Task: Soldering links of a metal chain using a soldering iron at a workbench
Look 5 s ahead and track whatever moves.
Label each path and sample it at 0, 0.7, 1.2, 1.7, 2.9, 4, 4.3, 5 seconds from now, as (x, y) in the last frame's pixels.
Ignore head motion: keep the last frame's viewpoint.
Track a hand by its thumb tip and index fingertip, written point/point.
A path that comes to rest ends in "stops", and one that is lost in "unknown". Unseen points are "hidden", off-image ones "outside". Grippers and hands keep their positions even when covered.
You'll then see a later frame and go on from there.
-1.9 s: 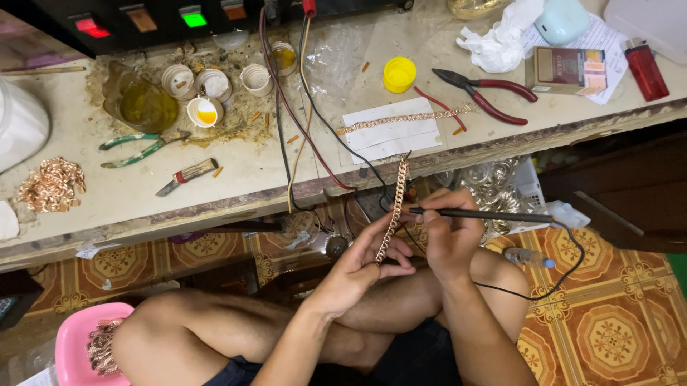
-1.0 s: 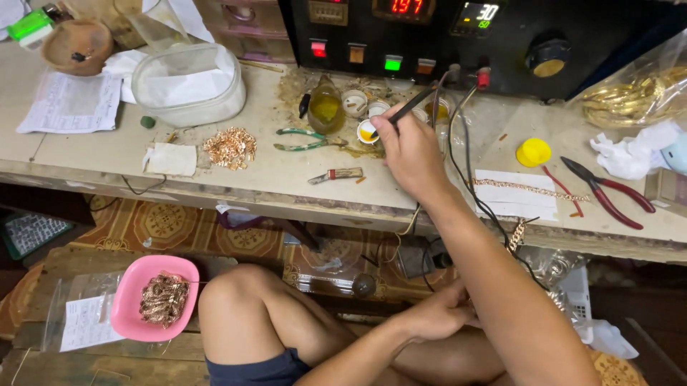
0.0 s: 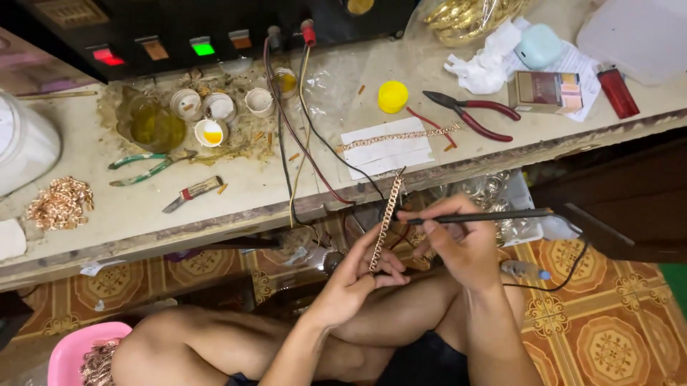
black corded soldering pen: (479, 217) (468, 221) stops
right hand: (427, 222)/(427, 222) (416, 220)/(418, 220) stops

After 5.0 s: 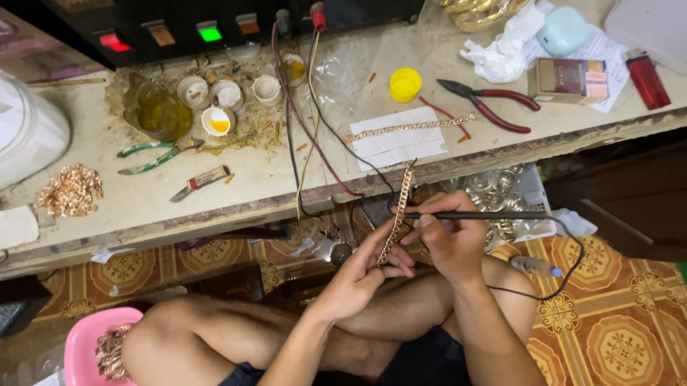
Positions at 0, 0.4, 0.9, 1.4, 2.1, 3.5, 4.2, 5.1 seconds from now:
left hand: (385, 268)/(396, 219) (389, 269)/(398, 220) (387, 272)/(396, 220) (388, 270)/(398, 219) (378, 270)/(400, 219) (368, 260)/(397, 217) (382, 268)/(398, 220) (378, 266)/(397, 220)
right hand: (425, 214)/(426, 215) (436, 207)/(437, 208) (432, 206)/(433, 206) (433, 207)/(434, 205) (436, 205)/(435, 205) (434, 204)/(434, 204) (436, 204)/(437, 205) (428, 213)/(431, 211)

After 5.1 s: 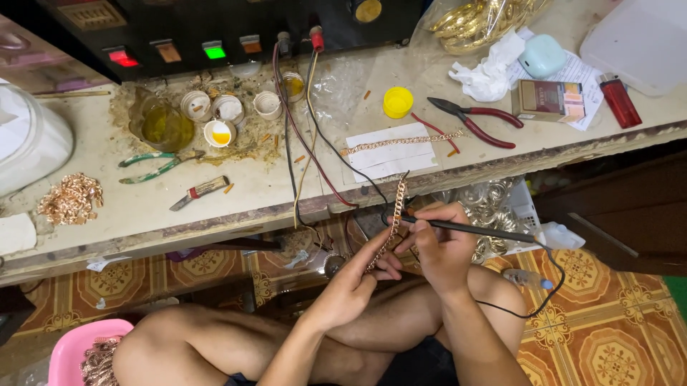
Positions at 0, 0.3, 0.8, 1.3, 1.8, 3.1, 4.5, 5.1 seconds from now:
black corded soldering pen: (469, 228) (468, 231) (469, 231) (469, 231) (467, 230) hidden (412, 253) (396, 309)
rose-gold link chain: (396, 225) (396, 224) (396, 225) (396, 224) (395, 225) (415, 247) (390, 234) (392, 230)
crumpled white tissue: (486, 73) (486, 73) (486, 73) (486, 73) (486, 73) hidden (387, 207) (375, 267)
left hand: (372, 275)/(391, 230) (371, 275)/(392, 230) (369, 275)/(392, 229) (373, 275)/(392, 230) (375, 275)/(392, 229) (390, 302)/(412, 238) (376, 291)/(386, 292) (374, 292)/(382, 287)

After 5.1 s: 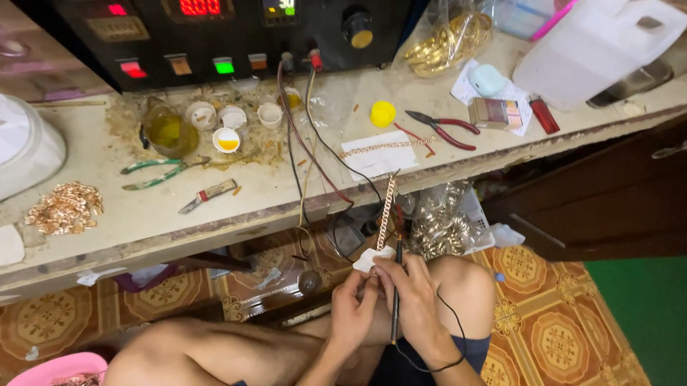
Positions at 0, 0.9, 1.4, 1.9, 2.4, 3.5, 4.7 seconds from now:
black corded soldering pen: (396, 292) (399, 258) (438, 222) (446, 245) (424, 289) (275, 87) (470, 184)
rose-gold link chain: (384, 225) (374, 225) (376, 230) (383, 231) (391, 222) (396, 185) (384, 209)
crumpled white tissue: (372, 258) (372, 227) (411, 179) (471, 77) stops
left hand: (373, 281)/(379, 277) (366, 283)/(371, 279) (366, 282)/(373, 281) (378, 283)/(382, 259) (375, 249)/(375, 231) (381, 224)/(387, 206) (380, 217)/(386, 202)
right hand: (383, 276)/(377, 259) (380, 244)/(385, 248) (423, 191)/(423, 202) (445, 208)/(437, 210) (412, 266)/(404, 266) (248, 107)/(252, 110) (438, 169)/(439, 154)

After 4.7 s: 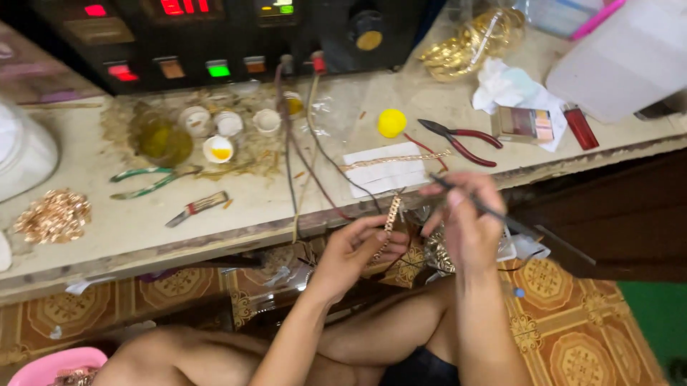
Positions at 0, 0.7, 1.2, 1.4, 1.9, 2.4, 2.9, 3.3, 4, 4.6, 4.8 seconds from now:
black corded soldering pen: (485, 209) (478, 222) (479, 216) (479, 216) (478, 217) (478, 219) (478, 220) (479, 220) (478, 219) (474, 238) (473, 237)
rose-gold link chain: (389, 226) (402, 216) stops
left hand: (384, 236)/(392, 218) (393, 228)/(402, 217) (395, 225)/(407, 216) (394, 224)/(407, 215) (393, 225)/(406, 218) (393, 226)/(406, 217) (393, 227)/(405, 218) (392, 227)/(405, 218) (392, 227)/(404, 218) stops
right hand: (449, 190)/(451, 172) (431, 219)/(430, 217) (429, 213)/(430, 212) (430, 213)/(430, 214) (431, 214)/(432, 215) (429, 216)/(430, 216) (431, 219)/(431, 220) (430, 218)/(431, 220) (428, 217)/(429, 218) (417, 226)/(422, 227) (416, 225)/(420, 225)

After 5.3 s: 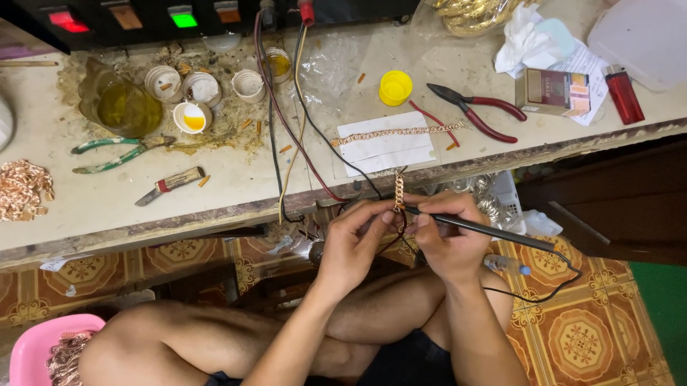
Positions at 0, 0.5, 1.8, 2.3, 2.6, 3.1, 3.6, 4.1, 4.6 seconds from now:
black corded soldering pen: (480, 228) (478, 229) (477, 228) (476, 227) (477, 227) (486, 223) (487, 198) stops
left hand: (386, 214)/(398, 204) (387, 211)/(399, 204) (386, 214)/(398, 203) (387, 213)/(398, 202) (386, 214)/(398, 203) (386, 214)/(398, 202) (386, 216)/(397, 187) stops
right hand: (416, 210)/(421, 212) (415, 210)/(420, 210) (415, 208)/(418, 207) (415, 207)/(418, 207) (416, 207)/(418, 207) (419, 205)/(421, 202) (428, 193)/(429, 193) stops

